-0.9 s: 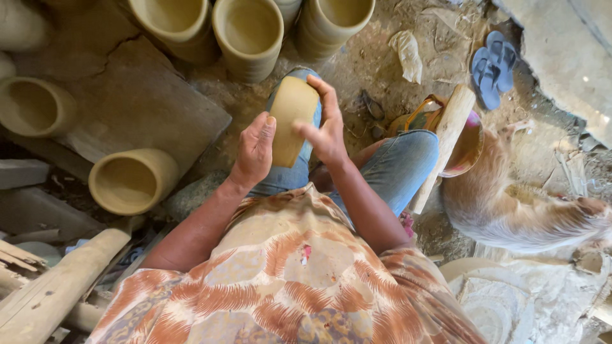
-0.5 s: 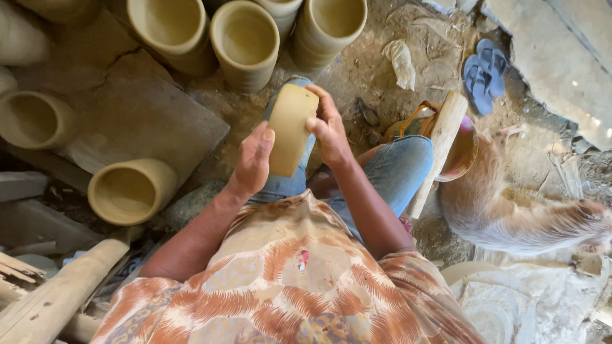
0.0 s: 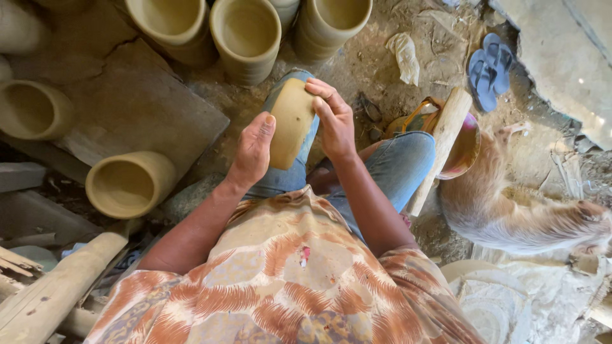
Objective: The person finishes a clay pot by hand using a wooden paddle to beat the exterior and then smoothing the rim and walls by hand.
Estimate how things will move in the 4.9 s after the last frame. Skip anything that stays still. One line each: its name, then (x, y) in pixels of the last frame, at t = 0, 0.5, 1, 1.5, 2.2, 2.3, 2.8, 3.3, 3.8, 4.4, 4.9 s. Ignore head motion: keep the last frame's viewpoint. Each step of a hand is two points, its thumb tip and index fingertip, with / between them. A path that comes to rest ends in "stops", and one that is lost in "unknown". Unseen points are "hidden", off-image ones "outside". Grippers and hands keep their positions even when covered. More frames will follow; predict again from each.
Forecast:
right hand: (317, 103)/(311, 87) (319, 110)/(325, 75) (310, 112)/(316, 85) (320, 113)/(313, 87) (287, 139)/(314, 84) (295, 118)/(315, 79) (290, 143)/(318, 81) (298, 129)/(313, 83) (322, 109)/(319, 83) (305, 121)/(314, 90) (313, 123)/(321, 80)

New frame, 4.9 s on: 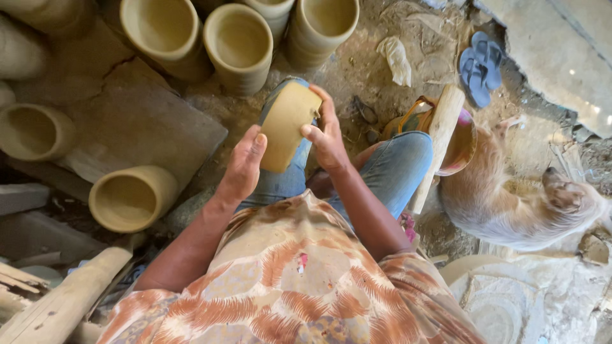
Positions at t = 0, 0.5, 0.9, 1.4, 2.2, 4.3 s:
wooden paddle: (438, 145) (438, 145) (438, 145) (438, 145) (438, 145) (469, 131)
left hand: (263, 135)/(273, 136) (259, 131)/(262, 143) (262, 136)/(270, 143) (263, 126)/(266, 138) (247, 130)/(259, 119) unknown
right hand: (305, 128)/(312, 85) (312, 107)/(303, 93) (306, 109)/(312, 84) (282, 144)/(309, 89) (470, 139)/(446, 145) (423, 150)/(474, 142)

